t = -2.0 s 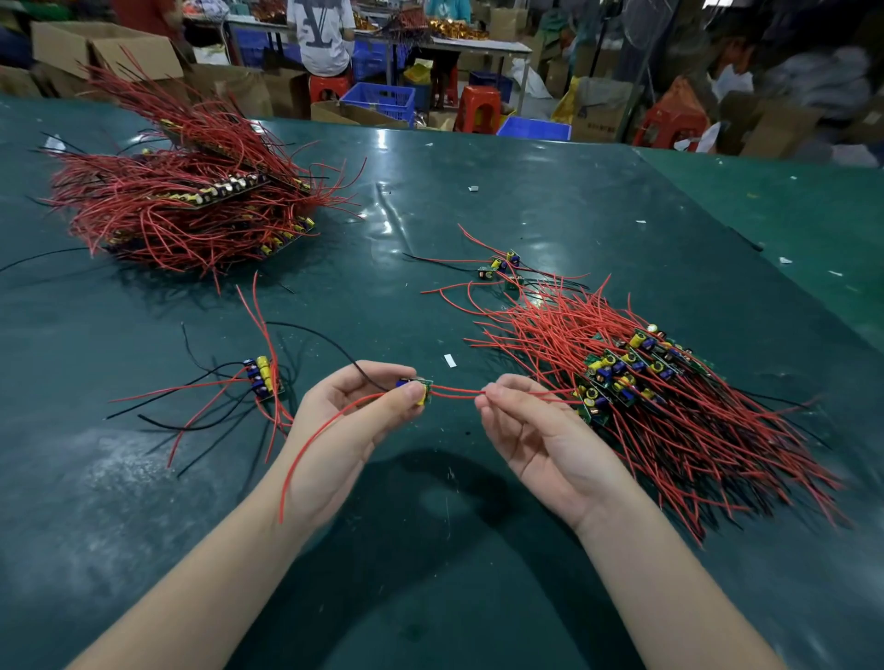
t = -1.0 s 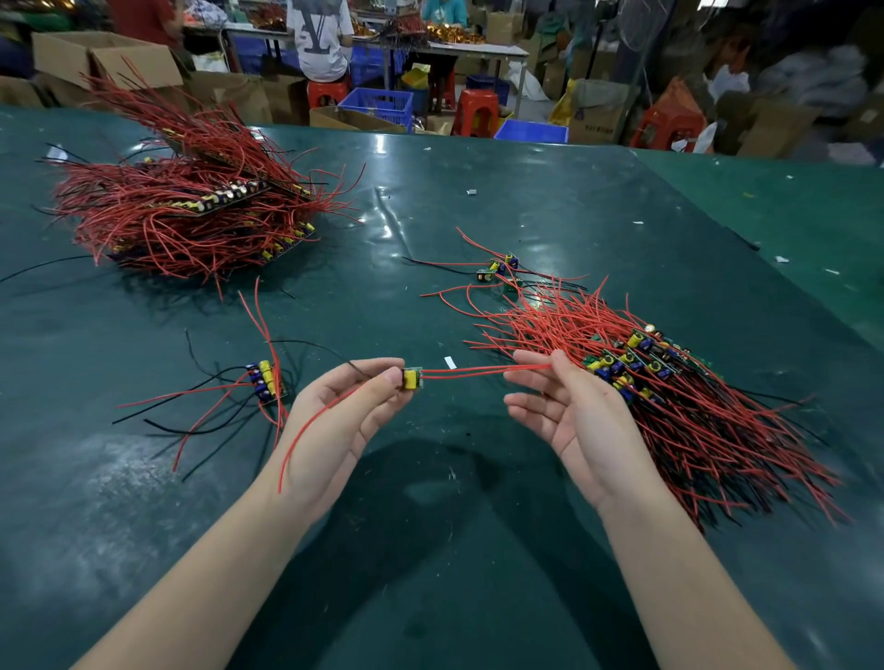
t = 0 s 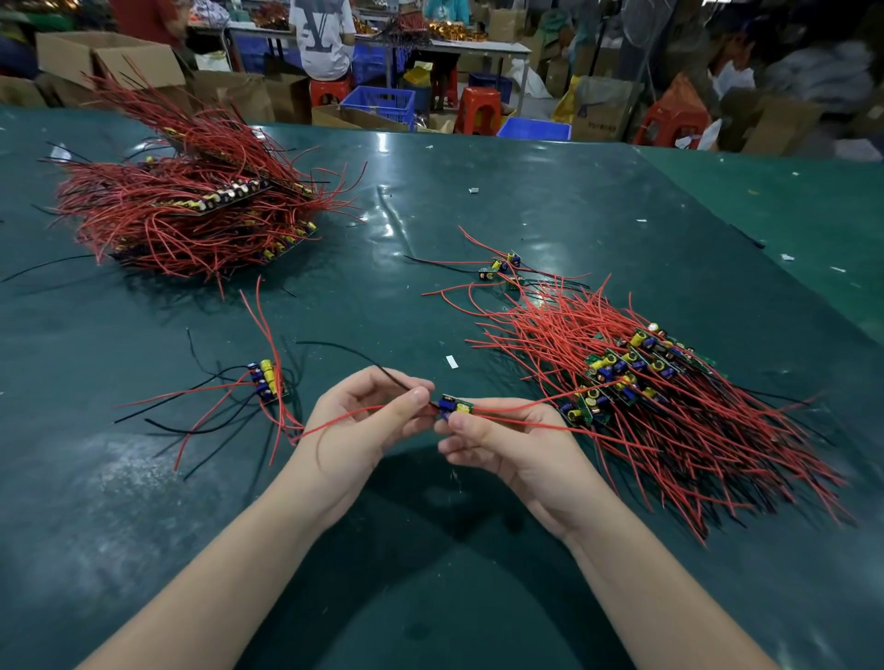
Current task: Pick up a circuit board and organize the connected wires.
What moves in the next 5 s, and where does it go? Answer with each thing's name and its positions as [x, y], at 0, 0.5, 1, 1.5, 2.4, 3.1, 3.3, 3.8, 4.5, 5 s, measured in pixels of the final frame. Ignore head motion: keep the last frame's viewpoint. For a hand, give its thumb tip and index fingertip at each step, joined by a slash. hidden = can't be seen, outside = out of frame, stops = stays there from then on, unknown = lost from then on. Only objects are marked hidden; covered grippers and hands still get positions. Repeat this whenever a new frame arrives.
left hand: [422, 399]/[423, 396] [420, 379]/[456, 395] [418, 397]/[436, 388] [421, 400]/[424, 380] [412, 395]/[429, 388] [402, 381]/[431, 358] [404, 373]/[434, 387] [387, 376]/[405, 374] [379, 370]/[387, 356] [348, 349]/[365, 362]
right hand: [451, 423]/[437, 414] [456, 414]/[440, 395] [438, 433]/[430, 406] [441, 431]/[436, 416] [444, 424]/[440, 419] [462, 412]/[447, 410] [468, 406]/[452, 406] [450, 420]/[447, 406] [463, 410]/[449, 411] [462, 411]/[450, 410]

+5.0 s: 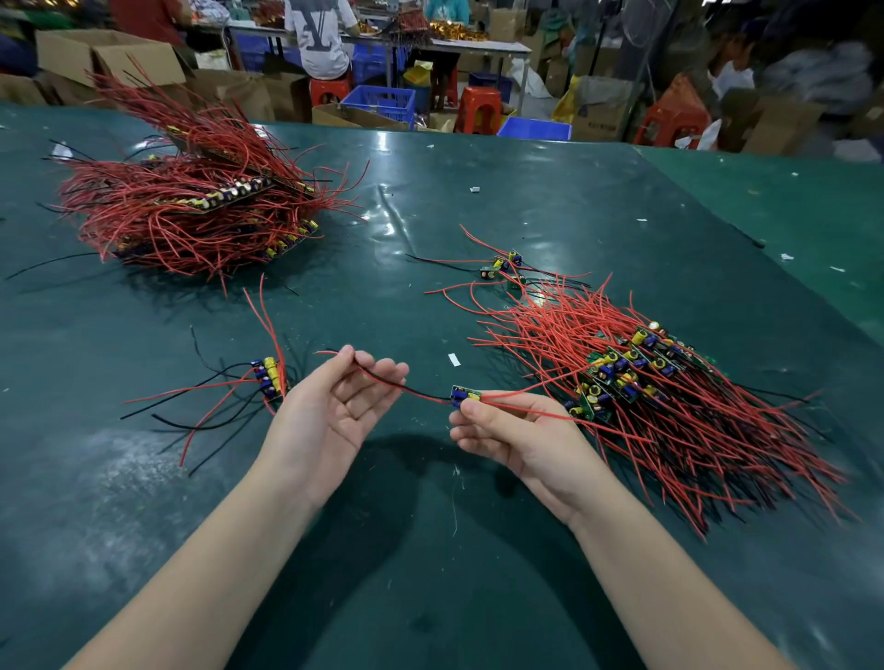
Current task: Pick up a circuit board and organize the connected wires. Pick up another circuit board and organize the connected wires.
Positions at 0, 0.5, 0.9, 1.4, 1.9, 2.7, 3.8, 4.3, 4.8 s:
small circuit board with red and black wires: [464, 397] [476, 390] [486, 385] [485, 375] [447, 354] [460, 364] [666, 390] [643, 386] [627, 383]
left hand: [351, 345]/[369, 359] [373, 361]/[397, 379] [369, 358]/[395, 382] [355, 341]/[380, 351] [309, 321]/[333, 325] [315, 340]/[328, 353] [329, 338]/[367, 341] [284, 318]/[316, 320] [288, 383]/[277, 367]
right hand: [466, 407]/[453, 406] [479, 397]/[468, 397] [485, 391]/[480, 391] [510, 381]/[501, 360] [551, 354]/[525, 359] [605, 343]/[561, 375] [644, 202]/[610, 229] [545, 328]/[543, 318] [481, 348]/[458, 343]

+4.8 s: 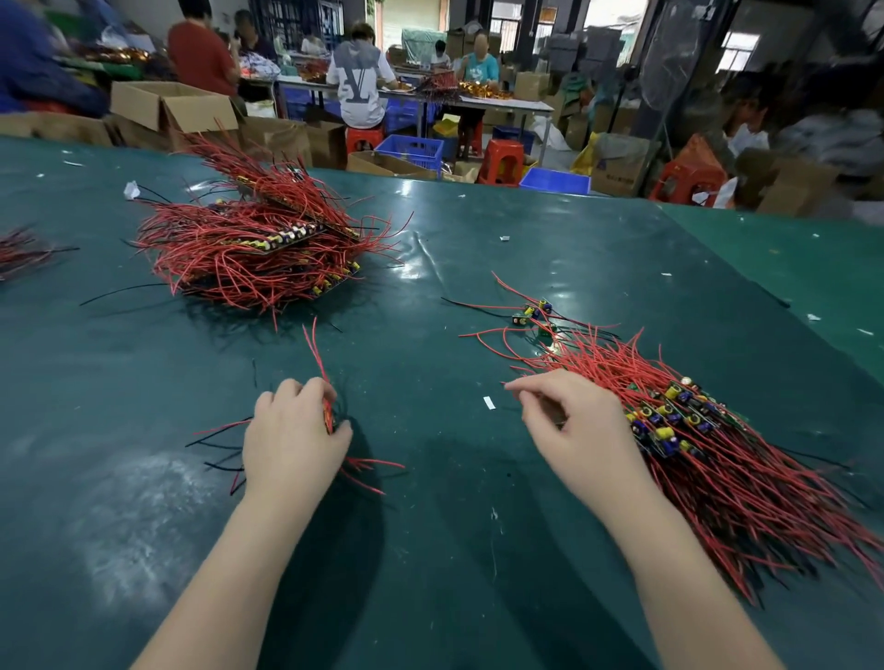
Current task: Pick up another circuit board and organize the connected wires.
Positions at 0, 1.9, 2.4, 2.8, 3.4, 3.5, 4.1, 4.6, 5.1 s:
small circuit board with red and black wires: hidden [465, 472] [467, 475] [466, 478] [342, 364] [330, 362] [383, 379] [451, 425] [459, 428]
strip of joined circuit boards with wires: hidden [489, 474] [498, 481] [506, 492] [520, 462] [526, 456] [459, 455] stops
left hand: [338, 419]/[328, 404] [471, 475]/[473, 468] [476, 469]/[482, 466] [479, 471]/[495, 479] [342, 354]/[350, 362] [327, 351]/[331, 358] [386, 377]/[389, 373] [450, 424]/[452, 408] [446, 424]/[456, 414]
right hand: [526, 398]/[505, 392] [474, 479]/[473, 484] [480, 484]/[470, 490] [486, 497]/[483, 500] [500, 460]/[493, 458] [511, 452]/[503, 438] [483, 449]/[469, 419] [445, 452]/[447, 419] [470, 439]/[467, 429]

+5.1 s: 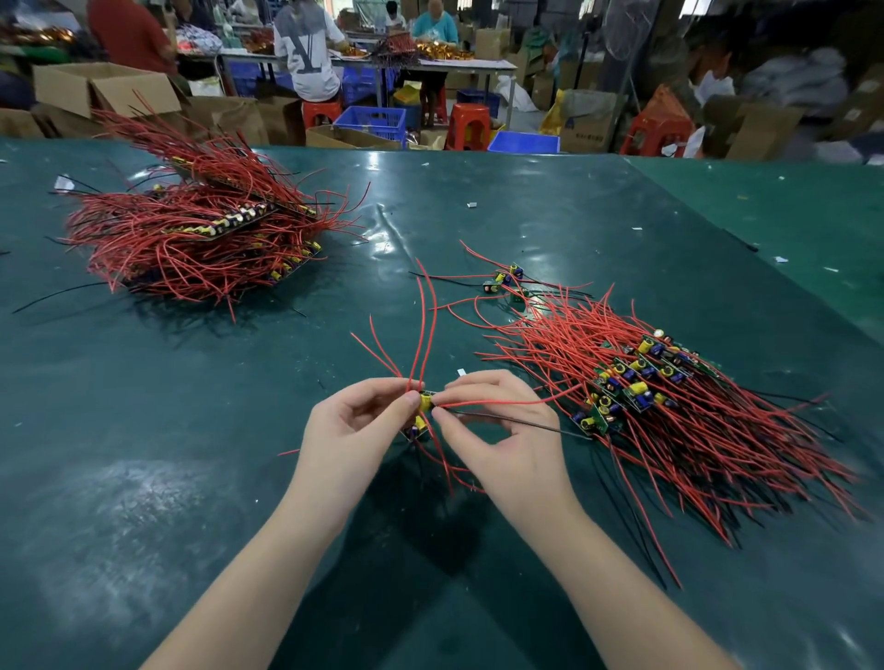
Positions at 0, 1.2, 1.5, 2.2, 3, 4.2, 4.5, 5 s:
small circuit board with red and black wires: [425, 402] [437, 393] [437, 392] [430, 414] [452, 400] [432, 402] [430, 408] [430, 401]
left hand: [412, 400]/[421, 388] [408, 386]/[425, 373] [408, 387]/[427, 379] [407, 390]/[419, 384] [429, 410]/[429, 392] [400, 393]/[408, 366] [391, 383]/[402, 363] [364, 368]/[366, 355]
right hand: [437, 412]/[432, 403] [460, 391]/[473, 385] [463, 389]/[479, 386] [421, 432]/[426, 400] [453, 393]/[442, 396] [441, 407]/[425, 396] stops

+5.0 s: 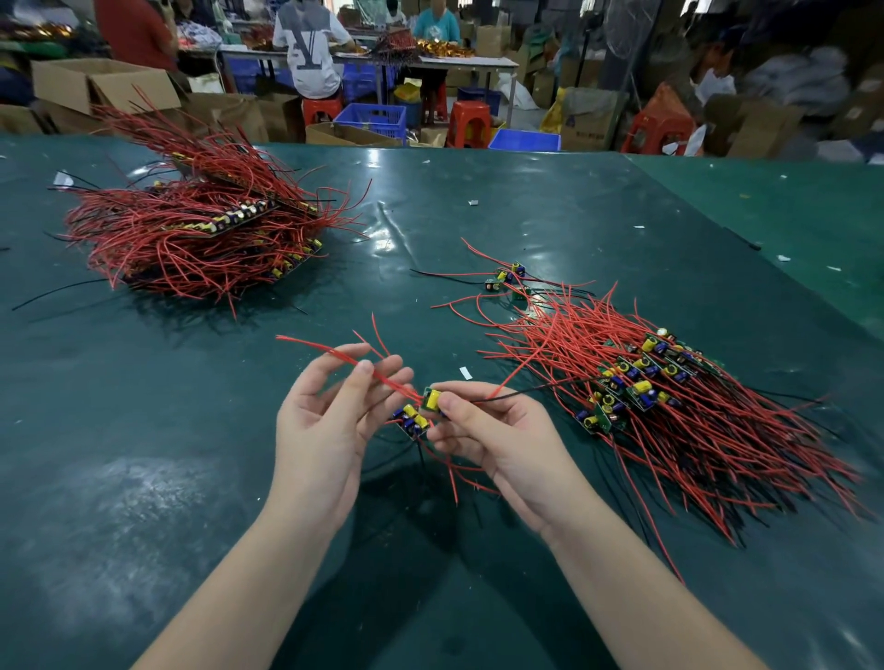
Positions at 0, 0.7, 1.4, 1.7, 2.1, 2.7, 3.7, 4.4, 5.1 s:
small circuit board with red and black wires: [434, 399] [433, 403] [428, 408] [438, 401] [443, 397] [443, 403] [464, 388] [467, 388] [440, 397]
left hand: [368, 366]/[369, 353] [338, 363]/[341, 342] [309, 353]/[327, 341] [322, 355]/[342, 347] [425, 400]/[439, 388] [334, 353]/[355, 341] [328, 352]/[348, 353] [323, 351]/[342, 351] [431, 406]/[436, 392]
right hand: [441, 403]/[426, 391] [439, 407]/[422, 393] [433, 413]/[417, 399] [443, 402]/[442, 374] [449, 398]/[447, 380] [451, 401]/[452, 393] [472, 389]/[471, 381] [476, 388]/[475, 380] [461, 384]/[454, 380]

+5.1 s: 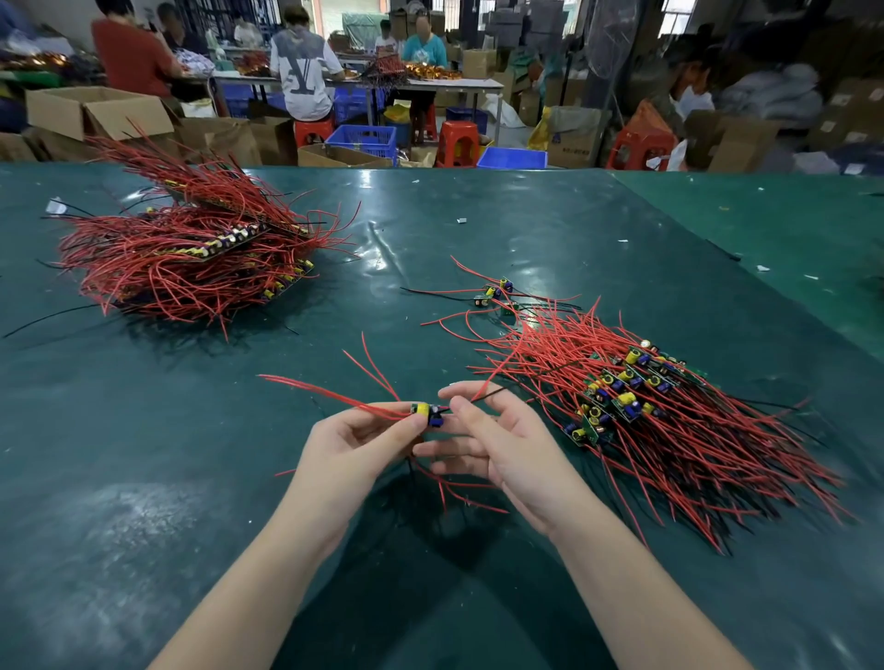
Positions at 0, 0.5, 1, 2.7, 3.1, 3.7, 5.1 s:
right hand: [449, 401]/[442, 397] [441, 420]/[439, 410] [444, 416]/[444, 406] [460, 410]/[454, 406] [456, 408]/[447, 409] [466, 413]/[464, 396] [485, 392]/[484, 382]

